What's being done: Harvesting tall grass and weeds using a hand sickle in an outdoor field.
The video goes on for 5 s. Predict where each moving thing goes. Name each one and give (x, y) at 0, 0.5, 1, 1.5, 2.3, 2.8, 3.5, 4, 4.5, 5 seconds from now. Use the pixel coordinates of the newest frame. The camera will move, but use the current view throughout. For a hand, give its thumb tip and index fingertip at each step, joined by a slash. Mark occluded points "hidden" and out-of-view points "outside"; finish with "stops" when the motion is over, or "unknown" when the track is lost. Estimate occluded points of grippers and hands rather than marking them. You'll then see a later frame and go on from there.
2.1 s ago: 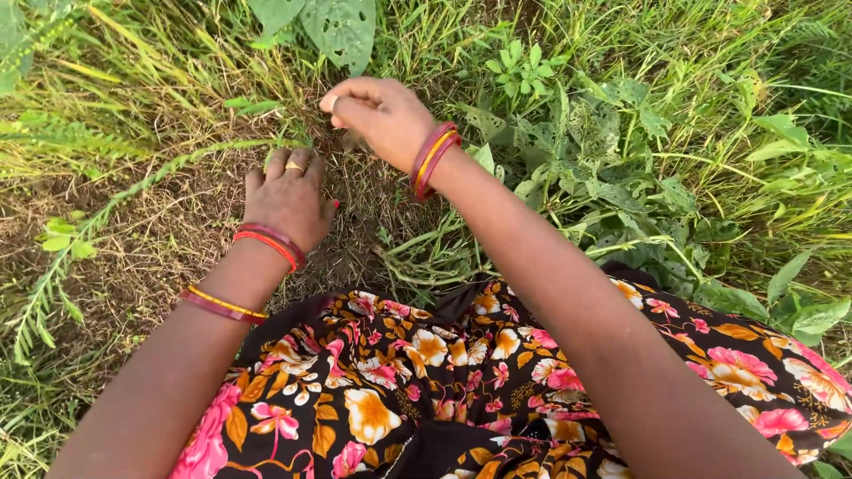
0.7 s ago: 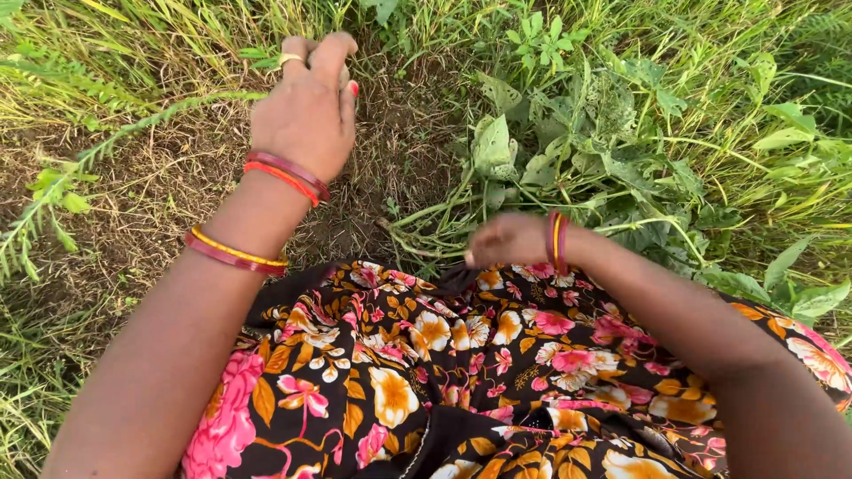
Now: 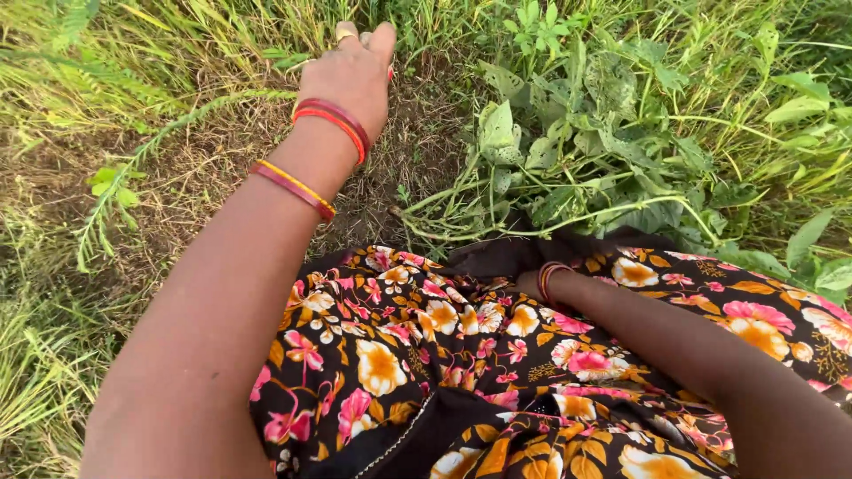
bunch of broad-leaved vines: (559, 160) (559, 160) (561, 162) (570, 114) (568, 130) (556, 132) (550, 128) stops
left hand: (366, 71)/(370, 43) (366, 80)/(373, 53) (369, 84)/(373, 60) (352, 94)/(371, 55) (337, 93)/(352, 73) (340, 95)/(354, 70) (332, 100)/(340, 73) (335, 99)/(340, 74) (324, 83)/(324, 42) (300, 99)/(293, 66)
right hand: (510, 301)/(520, 300) (483, 241)/(495, 234) (467, 263)/(472, 255) (432, 156)/(462, 158) (446, 146)/(449, 153) (395, 228)/(418, 239) (381, 207)/(401, 202) (387, 178)/(386, 167) (412, 219)/(404, 186) (392, 224)/(385, 205)

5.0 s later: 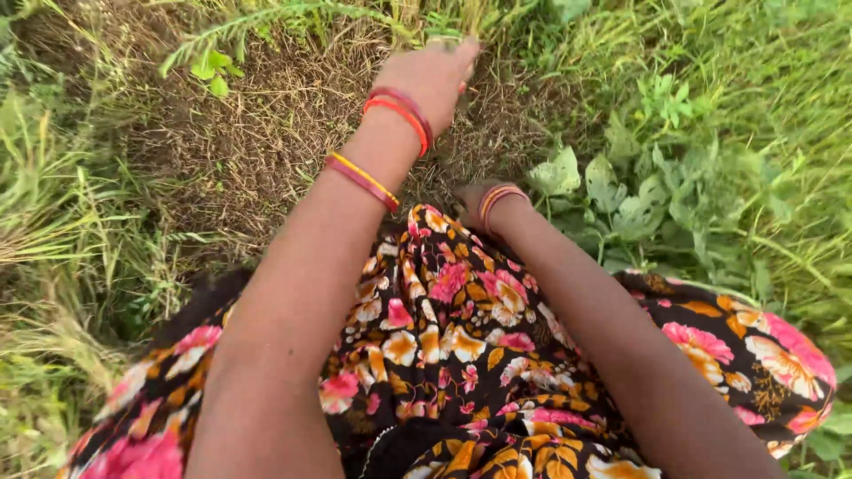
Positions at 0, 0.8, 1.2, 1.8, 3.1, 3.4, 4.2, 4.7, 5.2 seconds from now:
curved hand sickle: hidden hidden hidden (456, 76) (480, 80) (489, 57) (491, 79) (492, 100) (489, 85)
bunch of broad-leaved vines: (646, 206) (646, 206) (646, 206) (646, 206) (646, 206) (646, 206) (646, 206) (720, 215) (730, 234)
left hand: (455, 76)/(464, 44) (470, 51)/(483, 4) (443, 85)/(445, 45) (449, 91)/(451, 49) (471, 54)/(471, 1) (485, 56)/(487, 6) (480, 64)/(475, 18) (476, 75)/(468, 29) (473, 82)/(466, 35)
right hand: (463, 224)/(461, 203) (476, 225)/(472, 215) (405, 249)/(398, 232) (392, 249)/(386, 231) (411, 256)/(410, 251) (453, 238)/(446, 221) (589, 229)/(567, 235) (631, 231)/(628, 224) (643, 218)/(634, 212)

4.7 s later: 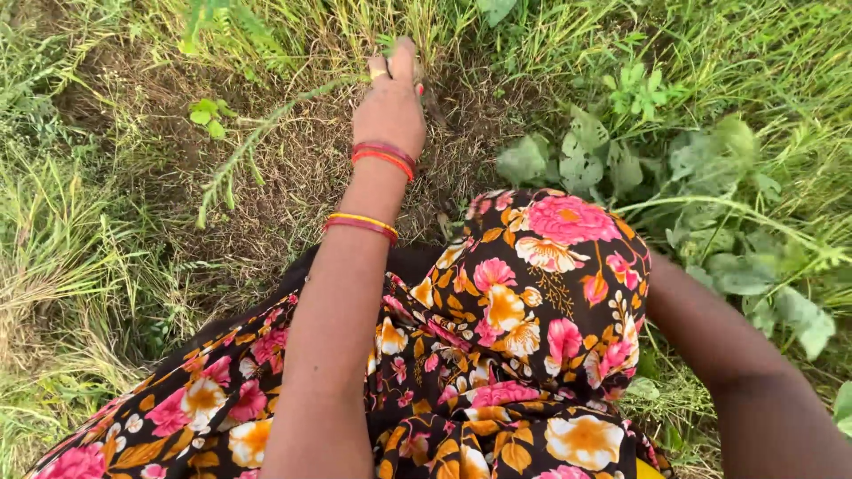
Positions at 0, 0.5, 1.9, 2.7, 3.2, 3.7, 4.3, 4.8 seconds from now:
curved hand sickle: (433, 109) (428, 95) (422, 107) (499, 126) (504, 150) (529, 150) (446, 155) (426, 152)
bunch of broad-leaved vines: (686, 206) (695, 225) (656, 200) stops
bunch of tall grass: hidden hidden hidden hidden (382, 39) (382, 39) (367, 40) (352, 29)
left hand: (414, 86)/(401, 44) (413, 93)/(401, 49) (466, 145)/(490, 102) (505, 146)/(493, 95) (424, 134)/(425, 132) (409, 127)/(408, 128) (403, 108)/(396, 126) (391, 97)/(383, 105)
right hand: (601, 227)/(598, 221) (610, 214)/(603, 209) (481, 102)/(454, 110) (513, 120)/(505, 104) (534, 185)/(528, 151) (558, 219)/(568, 169) (458, 203)/(469, 171) (435, 205)/(445, 162)

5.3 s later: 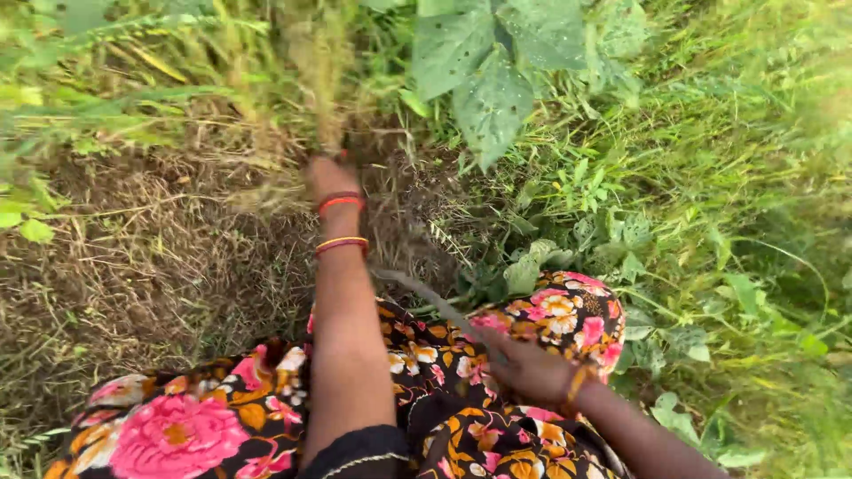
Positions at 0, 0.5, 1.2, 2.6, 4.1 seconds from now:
curved hand sickle: (450, 311) (452, 229) (387, 229) (443, 265) (416, 227)
bunch of tall grass: (319, 87) (265, 142) (298, 118) (169, 102) (204, 98)
left hand: (350, 160)/(343, 169) (333, 199)/(337, 208) (345, 186)/(337, 200) (257, 147)/(263, 157) (272, 170)/(262, 168)
right hand: (485, 349)/(470, 306) (471, 286)/(469, 246) (410, 286)/(409, 239) (490, 337)/(475, 284) (452, 300)/(441, 246)

